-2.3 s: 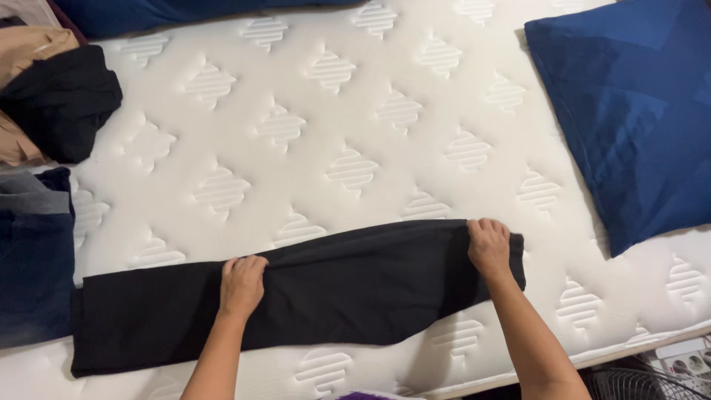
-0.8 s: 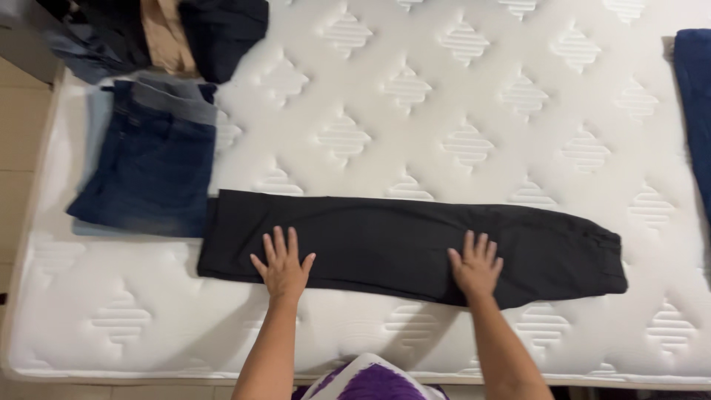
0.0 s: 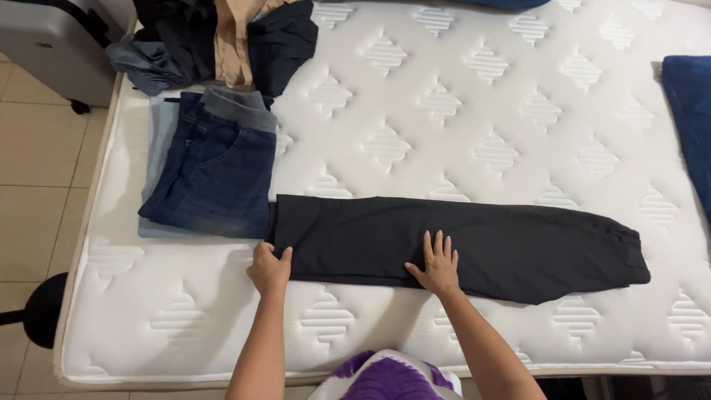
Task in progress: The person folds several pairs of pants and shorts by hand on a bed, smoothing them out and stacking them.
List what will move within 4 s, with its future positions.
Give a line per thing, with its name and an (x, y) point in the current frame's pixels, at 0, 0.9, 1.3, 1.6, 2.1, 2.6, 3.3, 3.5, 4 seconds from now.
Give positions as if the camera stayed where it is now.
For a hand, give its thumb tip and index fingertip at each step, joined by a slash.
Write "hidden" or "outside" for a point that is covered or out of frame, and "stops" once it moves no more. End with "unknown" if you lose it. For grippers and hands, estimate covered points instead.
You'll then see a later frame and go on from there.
black pants: (455, 247) (452, 249) (453, 243) (451, 241) (447, 245) (480, 249) (514, 247) (505, 247) (517, 244)
left hand: (290, 248)/(270, 248) (281, 253)/(264, 252) (280, 240)/(277, 231) (267, 250)/(261, 250) (271, 253)/(261, 249) (345, 250)/(349, 231) (446, 304)/(440, 259) (441, 298)/(436, 260) (474, 304)/(466, 262)
right hand: (406, 266)/(428, 233) (399, 296)/(409, 249) (411, 279)/(414, 270) (415, 278)/(412, 266) (410, 288)/(406, 280) (415, 262)/(399, 249) (510, 256)/(507, 251) (494, 257)/(497, 257) (502, 250)/(514, 238)

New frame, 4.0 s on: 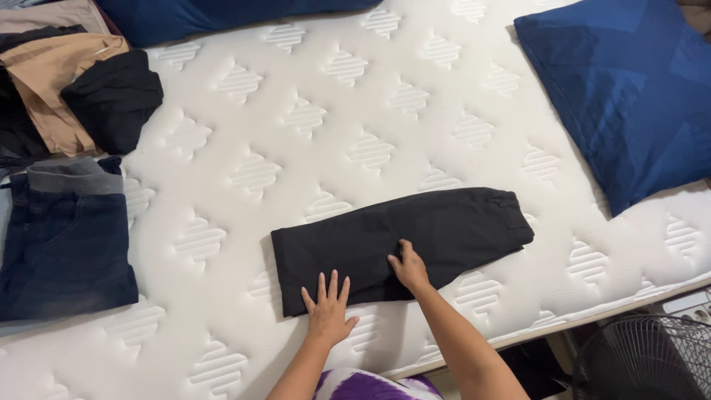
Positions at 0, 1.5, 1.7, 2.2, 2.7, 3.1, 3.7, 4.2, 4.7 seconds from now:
black pants: (398, 247) (341, 254) (336, 256) (341, 259) (331, 259) (332, 248) (321, 257) (342, 295) (416, 330)
left hand: (358, 321)/(346, 278) (273, 248)/(292, 246) (298, 278)/(292, 264) (299, 283)/(278, 275) (286, 266)/(284, 245) (277, 210)/(260, 187) (306, 281)/(299, 282) (316, 303)/(310, 294) (380, 311)/(378, 298)
right hand: (390, 255)/(402, 239) (335, 306)/(335, 268) (327, 301)/(330, 262) (354, 255)/(360, 224) (362, 220)/(372, 218) (376, 238)/(388, 227) (356, 254)/(368, 251) (378, 283)/(382, 284) (458, 306)/(459, 305)

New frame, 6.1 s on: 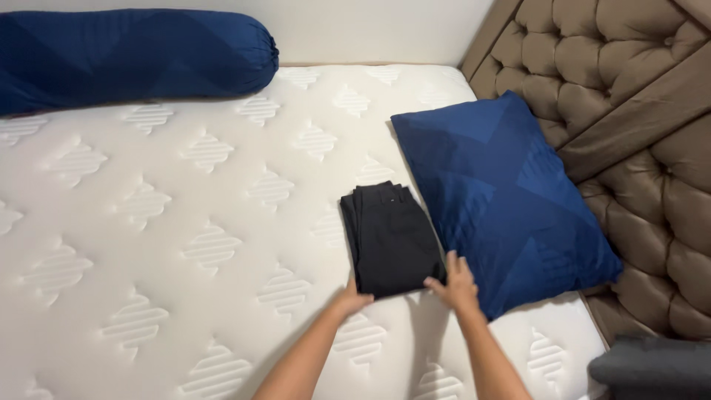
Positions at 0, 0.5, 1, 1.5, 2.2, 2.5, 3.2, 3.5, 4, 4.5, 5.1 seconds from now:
left hand: (373, 298)/(352, 268) (346, 309)/(338, 290) (252, 376)/(248, 358) outside outside outside outside outside outside outside outside
right hand: (424, 282)/(454, 249) (399, 302)/(415, 268) (323, 357)/(337, 311) outside/(130, 396) outside outside outside outside outside outside outside

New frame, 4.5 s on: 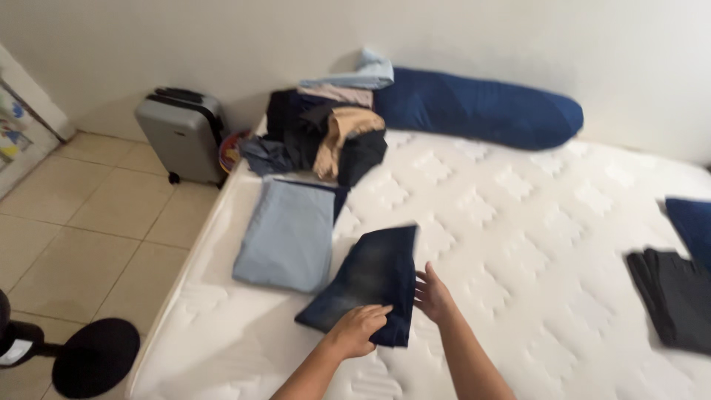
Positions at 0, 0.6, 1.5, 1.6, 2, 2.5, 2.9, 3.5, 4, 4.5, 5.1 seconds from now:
dark blue jeans with gray waistband: (367, 287) (376, 310) (409, 337) (411, 338) (409, 334) (426, 297) (411, 318) (428, 328) (470, 325) (459, 323) (463, 328)
left hand: (375, 341)/(380, 324) (359, 354)/(351, 331) (368, 326)/(356, 319) (371, 323)/(354, 320) (386, 316)/(380, 308) (402, 344)/(398, 320) (350, 337)/(337, 322) (377, 329)/(388, 325) (410, 331)/(409, 325) (451, 362)/(431, 328) (461, 365)/(439, 331)
right hand: (428, 263)/(411, 271) (404, 320)/(406, 326) (420, 347)/(429, 321) (416, 366)/(438, 330) (446, 359)/(463, 359) (484, 291)/(487, 270) (398, 337)/(401, 311) (412, 321)/(418, 308) (569, 347)/(586, 355) (495, 357)/(504, 322) (496, 345)/(490, 321)

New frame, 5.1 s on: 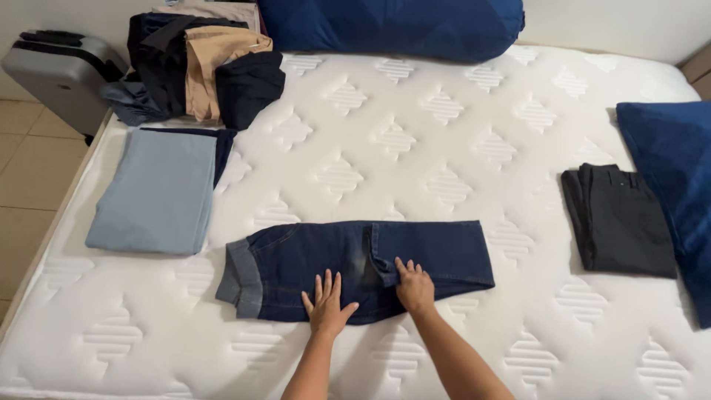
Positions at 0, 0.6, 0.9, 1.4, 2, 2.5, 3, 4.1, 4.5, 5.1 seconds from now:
dark blue jeans with gray waistband: (355, 270) (344, 290) (321, 294) (298, 294) (361, 304) (372, 315) (374, 318) (399, 311) (412, 311) (397, 301)
left hand: (357, 306)/(338, 274) (259, 296)/(211, 286) (230, 292)/(205, 271) (343, 315)/(332, 279) (428, 337)/(411, 296) (432, 339)/(412, 299) (428, 328)/(410, 296) (369, 294)/(357, 269) (383, 297)/(368, 274) (310, 298)/(288, 264)
right hand: (403, 281)/(398, 257) (396, 310)/(392, 286) (373, 315)/(371, 294) (405, 290)/(409, 280) (576, 339)/(587, 342) (576, 320)/(584, 319) (565, 321)/(567, 324) (536, 289)/(556, 273) (407, 307)/(421, 281) (400, 285)/(428, 270)

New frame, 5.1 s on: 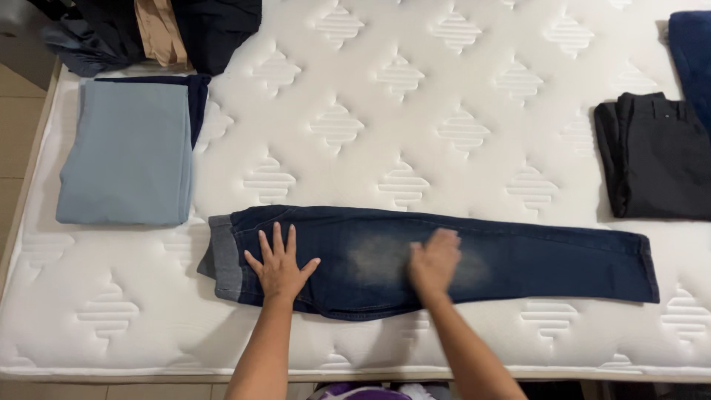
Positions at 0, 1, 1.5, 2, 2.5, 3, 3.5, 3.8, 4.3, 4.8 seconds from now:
dark blue jeans with gray waistband: (411, 261) (408, 274) (408, 274) (400, 271) (396, 270) (355, 256) (350, 257) (349, 257) (357, 254) (361, 250)
left hand: (319, 262)/(292, 227) (416, 256)/(422, 240) (474, 242)/(475, 238) (489, 270)/(480, 236) (448, 228)/(463, 228) (391, 264)/(386, 245) (386, 261)/(367, 228) (390, 269)/(374, 234) (397, 263)/(396, 235) (402, 261)/(409, 236)
right hand: (413, 244)/(444, 228) (503, 271)/(510, 255) (630, 275)/(650, 274) (617, 269)/(635, 276) (540, 249)/(540, 240) (436, 280)/(451, 249) (446, 280)/(472, 250) (487, 270)/(506, 278) (498, 264)/(530, 253) (517, 266)/(519, 269)

